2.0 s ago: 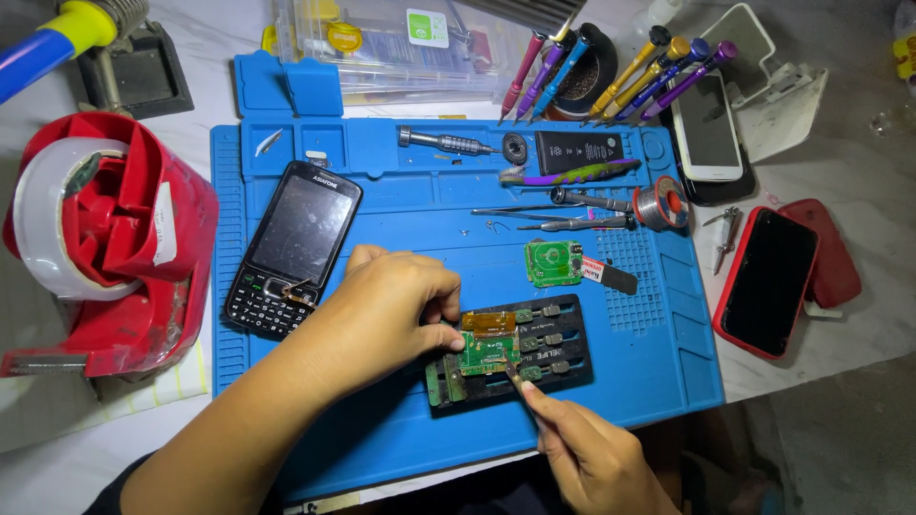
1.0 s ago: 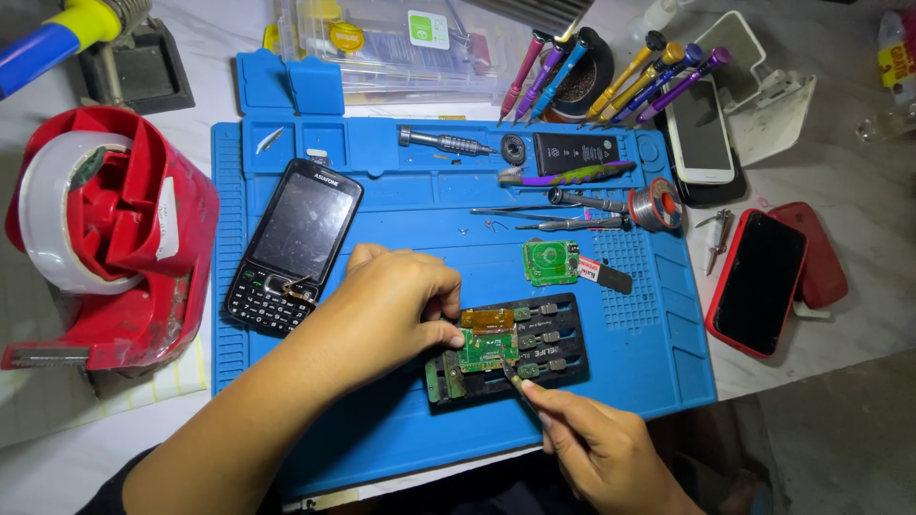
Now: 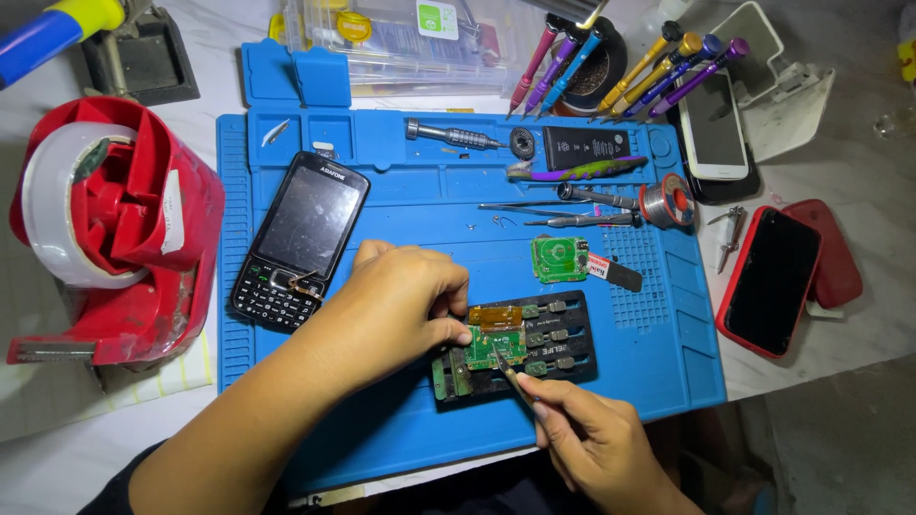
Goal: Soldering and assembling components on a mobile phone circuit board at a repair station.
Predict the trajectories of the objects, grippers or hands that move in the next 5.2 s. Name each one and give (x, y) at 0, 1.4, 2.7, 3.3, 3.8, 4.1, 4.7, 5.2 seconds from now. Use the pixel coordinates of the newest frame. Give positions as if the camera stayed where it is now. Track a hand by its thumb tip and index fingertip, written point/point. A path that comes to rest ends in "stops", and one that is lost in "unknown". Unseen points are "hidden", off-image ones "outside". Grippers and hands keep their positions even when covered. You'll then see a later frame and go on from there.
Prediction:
thin metal scraping tool: (518, 386) (542, 392) (523, 388) stops
right hand: (542, 411)/(518, 378) (572, 419)/(545, 389) (549, 415)/(525, 382) (551, 420)/(527, 387) (550, 418)/(526, 386) (551, 415)/(527, 384) (546, 412)/(525, 385) (543, 415)/(524, 384)

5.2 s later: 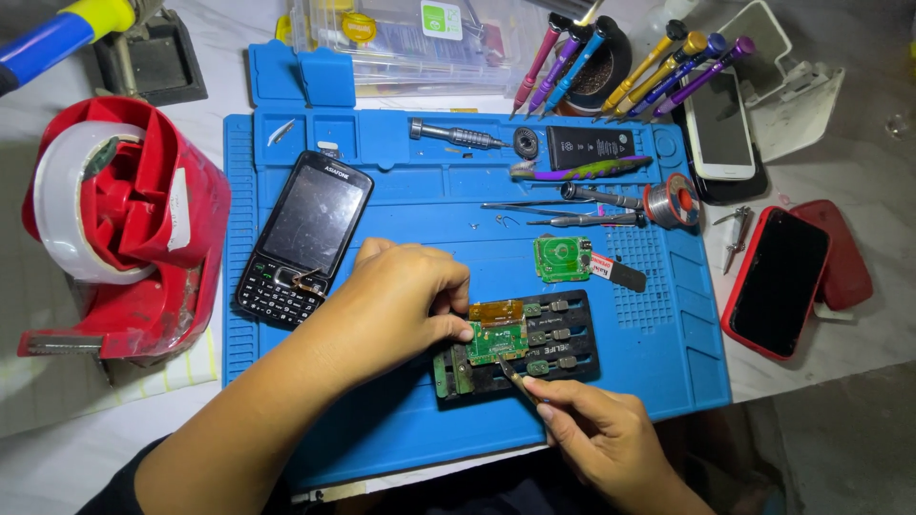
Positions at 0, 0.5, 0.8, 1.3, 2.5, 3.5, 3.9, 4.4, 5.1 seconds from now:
thin metal scraping tool: (524, 389) (536, 382) (555, 370) (544, 363) (540, 363) (521, 366) (517, 363) (533, 369) (533, 373)
right hand: (544, 411)/(525, 381) (557, 409)/(540, 375) (567, 399)/(551, 354) (571, 397)/(548, 353) (562, 400)/(541, 356) (542, 399)/(521, 353) (534, 398)/(514, 352) (553, 405)/(534, 362) (556, 416)/(536, 369)

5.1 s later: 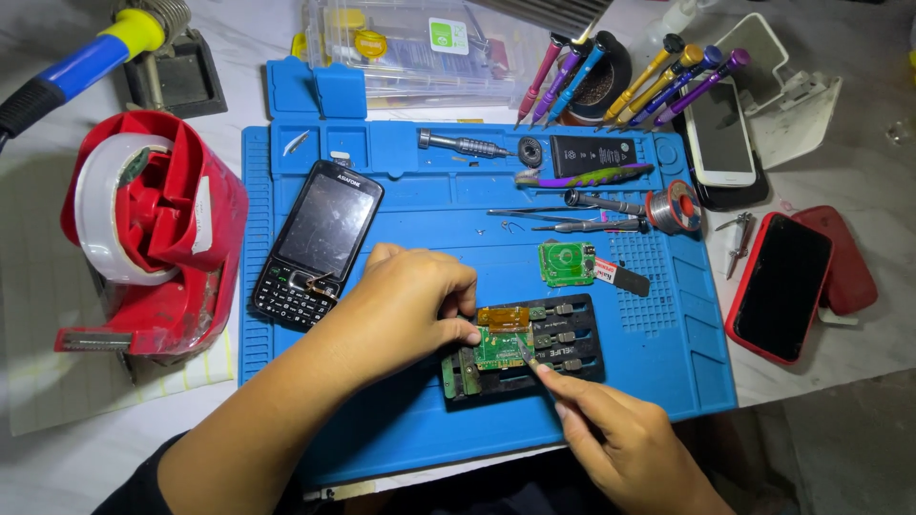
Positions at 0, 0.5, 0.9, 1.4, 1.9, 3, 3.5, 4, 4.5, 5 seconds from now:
right hand: (563, 415)/(542, 369) (561, 409)/(542, 367) (559, 412)/(543, 371) (559, 411)/(542, 369) (557, 407)/(542, 368) (559, 404)/(543, 365) (561, 402)/(540, 361) stops

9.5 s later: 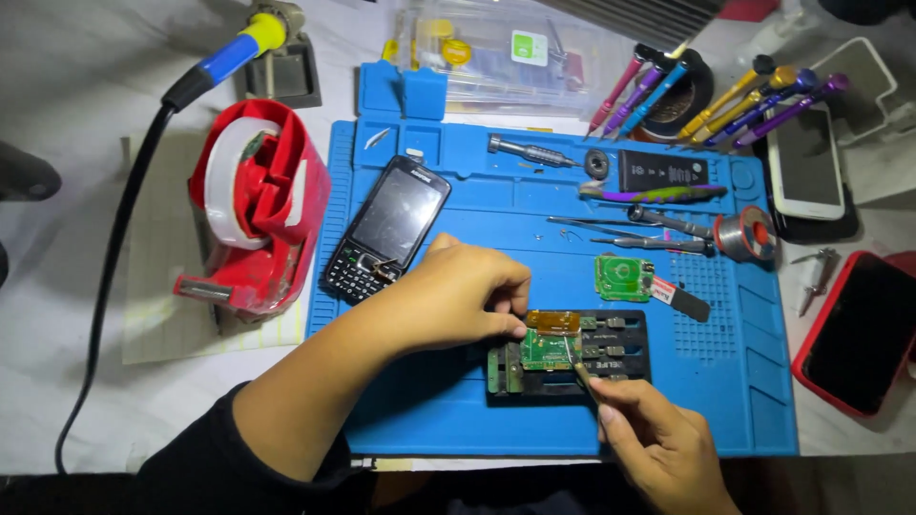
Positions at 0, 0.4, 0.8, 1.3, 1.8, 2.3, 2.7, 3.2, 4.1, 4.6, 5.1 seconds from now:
green circuit board with orange tape: (550, 342) (546, 339) (549, 338) (574, 342) (578, 350) (598, 357) (602, 351) (604, 353) (603, 356) (627, 345) (618, 301)
thin metal scraping tool: (585, 381) (582, 379) (590, 379) (589, 370) (586, 369) (587, 371) (611, 369) (620, 367) (628, 364) (646, 362) (648, 370)
left hand: (524, 337)/(509, 322) (520, 335)/(506, 319) (523, 332)/(506, 317) (559, 315)/(545, 305) (592, 334)/(589, 321) (604, 309)/(586, 308) (581, 295)/(593, 292) (598, 314)/(599, 307) (598, 314)/(593, 294) (612, 338)/(613, 332) (597, 308)/(606, 280)
right hand: (606, 413)/(592, 381) (599, 411)/(584, 381) (610, 407)/(587, 383) (605, 406)/(590, 374) (597, 409)/(583, 376) (598, 409)/(585, 379) (623, 408)/(610, 377) (631, 405)/(619, 375) (643, 403)/(631, 372) (647, 400)/(650, 363) (656, 412)/(654, 377)

